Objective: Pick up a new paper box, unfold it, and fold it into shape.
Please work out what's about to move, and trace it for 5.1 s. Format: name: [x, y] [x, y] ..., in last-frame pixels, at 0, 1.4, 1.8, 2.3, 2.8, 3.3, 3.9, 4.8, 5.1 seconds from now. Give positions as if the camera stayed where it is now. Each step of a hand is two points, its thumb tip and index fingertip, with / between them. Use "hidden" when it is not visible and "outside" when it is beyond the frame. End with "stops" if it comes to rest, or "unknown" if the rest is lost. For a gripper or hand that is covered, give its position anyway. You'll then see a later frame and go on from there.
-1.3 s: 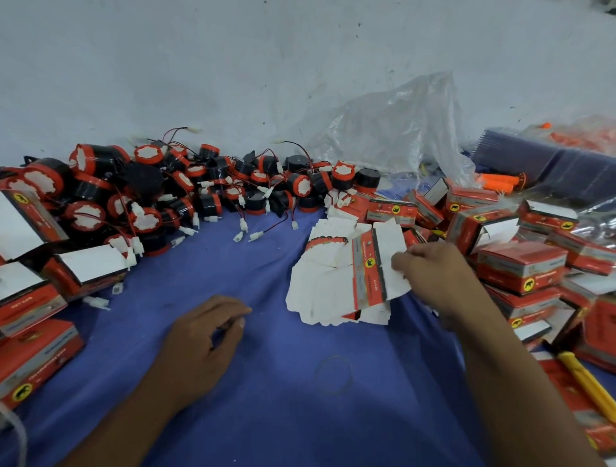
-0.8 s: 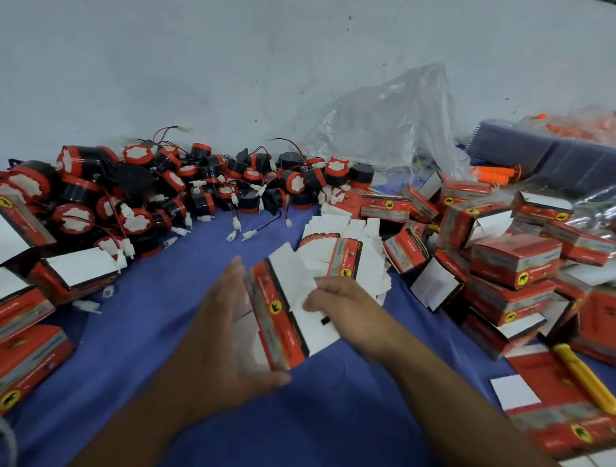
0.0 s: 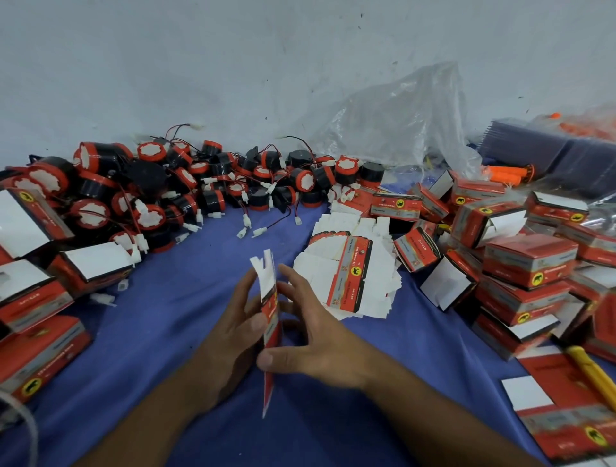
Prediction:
red paper box: [269, 323] [278, 329] [287, 341] [285, 316] [283, 312] [281, 321] [280, 325] [279, 327] [273, 325]
left hand: [281, 313]/[276, 266] [246, 289]/[270, 290] [260, 303]/[272, 279] [294, 315]/[263, 268] [309, 334]/[268, 274] [303, 344]/[269, 270] [305, 352]/[273, 266] [301, 344]/[274, 283] [274, 311]/[263, 267]
right hand: [253, 353]/[272, 258] [282, 288]/[279, 273] [297, 283]/[289, 278] [301, 275]/[298, 260] [293, 276]/[296, 268] [286, 304]/[275, 277] [294, 300]/[271, 277] [284, 290]/[265, 293] [282, 295]/[281, 280]

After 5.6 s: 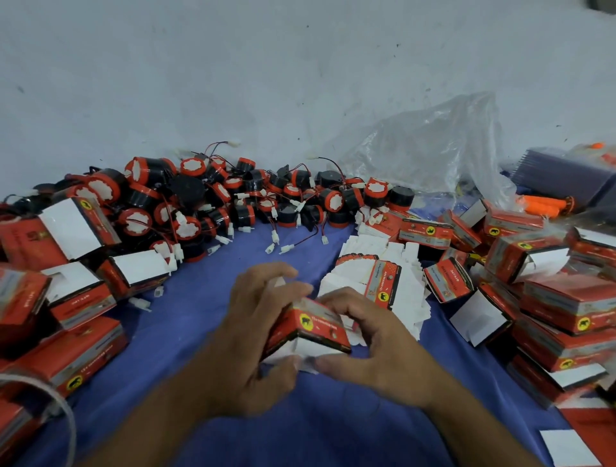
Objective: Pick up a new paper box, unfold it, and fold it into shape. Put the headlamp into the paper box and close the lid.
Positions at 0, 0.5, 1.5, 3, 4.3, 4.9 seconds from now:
red paper box: [304, 332] [292, 322] [289, 343] [295, 348] [293, 363] [293, 363]
black and red headlamp: [149, 171] [149, 171] [227, 246] [298, 337] [291, 355] [294, 352]
left hand: [301, 350]/[308, 288] [233, 256]/[232, 246] [241, 239]/[223, 225] [304, 317]/[294, 322] [304, 355]/[286, 331] [305, 353]/[288, 346]
right hand: [310, 355]/[313, 310] [308, 337]/[302, 314] [295, 357]/[316, 353] [338, 310]/[330, 318] [334, 307]/[345, 301] [313, 342]/[312, 350]

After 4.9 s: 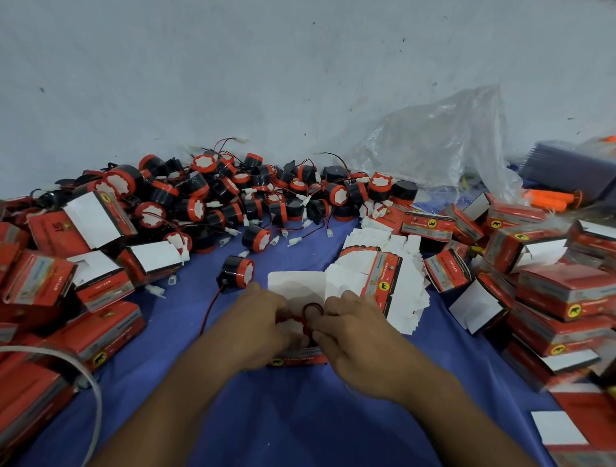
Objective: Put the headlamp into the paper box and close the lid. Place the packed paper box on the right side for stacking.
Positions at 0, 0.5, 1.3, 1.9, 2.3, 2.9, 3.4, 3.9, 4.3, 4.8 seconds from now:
red paper box: [296, 345] [306, 345] [307, 332] [307, 326] [306, 326] [302, 329] [299, 332] [301, 333] [307, 324] [304, 316]
left hand: [308, 336]/[292, 330] [310, 342]/[301, 323] [301, 332]/[291, 289] [301, 329]/[289, 296] [299, 322]/[301, 298] [296, 335]/[301, 310] [294, 318]/[304, 299] [274, 320]/[304, 293] [290, 339]/[304, 303] [289, 329]/[293, 312]
right hand: [315, 325]/[314, 334] [321, 327]/[322, 317] [315, 309]/[313, 326] [317, 307]/[322, 281] [323, 299]/[313, 297] [310, 325]/[309, 308] [313, 315]/[305, 305] [313, 314]/[303, 303] [307, 331]/[302, 311] [313, 331]/[304, 306]

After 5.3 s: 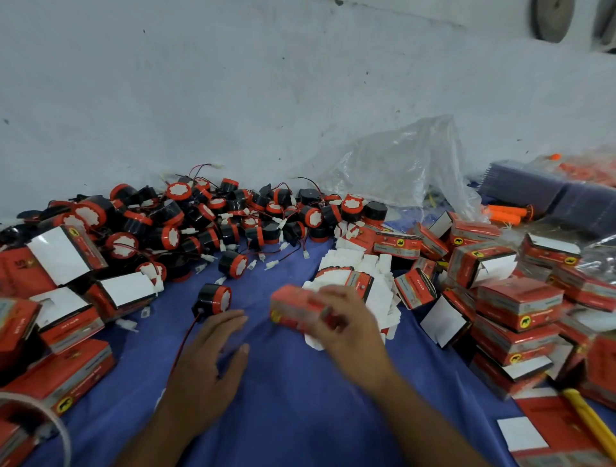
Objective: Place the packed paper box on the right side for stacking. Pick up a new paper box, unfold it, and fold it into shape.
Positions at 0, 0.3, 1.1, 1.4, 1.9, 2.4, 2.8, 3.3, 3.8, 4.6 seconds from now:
red paper box: [298, 309] [395, 238] [386, 262] stops
red paper box: hidden [342, 307] [336, 274] [287, 320] [266, 332] [279, 346] [283, 354] [315, 342] [318, 330] [279, 339]
left hand: [248, 340]/[246, 314] [252, 350]/[258, 341] [257, 345]/[262, 319] [289, 358]/[300, 357] [258, 325]/[286, 319] [284, 359]/[294, 325] [298, 392]/[299, 323] [278, 362]/[288, 325] [307, 379]/[294, 303] [273, 333]/[276, 314]
right hand: [297, 314]/[304, 295] [350, 285]/[361, 269] [368, 285]/[369, 289] [275, 347]/[290, 353] [257, 365]/[269, 308] [259, 381]/[278, 298] [275, 345]/[277, 316] [317, 300]/[301, 285] [336, 304]/[312, 297] [286, 321]/[293, 296]

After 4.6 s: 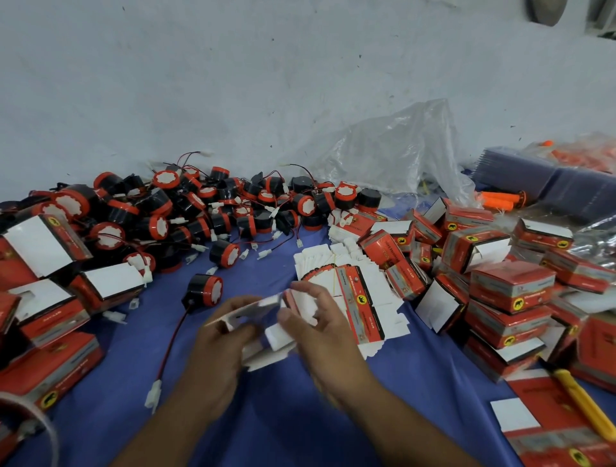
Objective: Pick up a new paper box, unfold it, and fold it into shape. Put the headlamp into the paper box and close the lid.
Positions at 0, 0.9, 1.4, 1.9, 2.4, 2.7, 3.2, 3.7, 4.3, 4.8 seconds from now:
red paper box: [271, 327] [290, 337] [281, 337] [283, 341] [285, 342] [278, 340] [283, 340] [265, 343] [253, 354] [241, 353]
left hand: [266, 321]/[269, 302] [307, 352]/[305, 295] [296, 343]/[292, 286] [308, 372]/[298, 301] [308, 373]/[296, 303] [306, 370]/[292, 295] [307, 365]/[283, 295] [286, 369]/[278, 319] [238, 383]/[230, 350] [240, 377]/[234, 338]
right hand: [278, 308]/[285, 283] [305, 287]/[265, 299] [305, 288]/[263, 294] [278, 318]/[270, 306] [288, 314]/[290, 278] [278, 321]/[280, 288] [285, 323]/[288, 273] [265, 373]/[257, 292] [280, 252]/[285, 267] [204, 286]/[201, 264]

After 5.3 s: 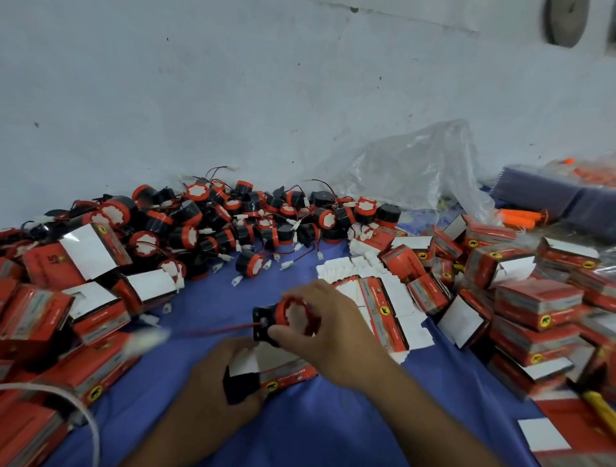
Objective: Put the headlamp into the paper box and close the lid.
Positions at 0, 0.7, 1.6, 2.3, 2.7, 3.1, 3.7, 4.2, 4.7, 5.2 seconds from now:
red paper box: [279, 366] [284, 365] [276, 359] [271, 357] [281, 350] [292, 361] [289, 362] [291, 368] [284, 363] [334, 321]
black and red headlamp: [287, 320] [286, 357] hidden hidden hidden hidden [290, 359] hidden hidden hidden
left hand: [257, 387]/[255, 340] [258, 358]/[278, 339] [265, 349]/[237, 327] [260, 350]/[263, 331] [260, 343]/[273, 341] [282, 353]/[284, 339] [269, 354]/[264, 315] [281, 370]/[285, 338] [277, 377]/[283, 341] [280, 362]/[281, 342]
right hand: [271, 330]/[281, 301] [279, 352]/[284, 352] [276, 353]/[268, 346] [278, 351]/[257, 351] [263, 347]/[254, 349] [294, 359]/[292, 364] [294, 342]/[299, 307] [297, 359]/[291, 331] [296, 367]/[282, 334] [335, 344]/[334, 306]

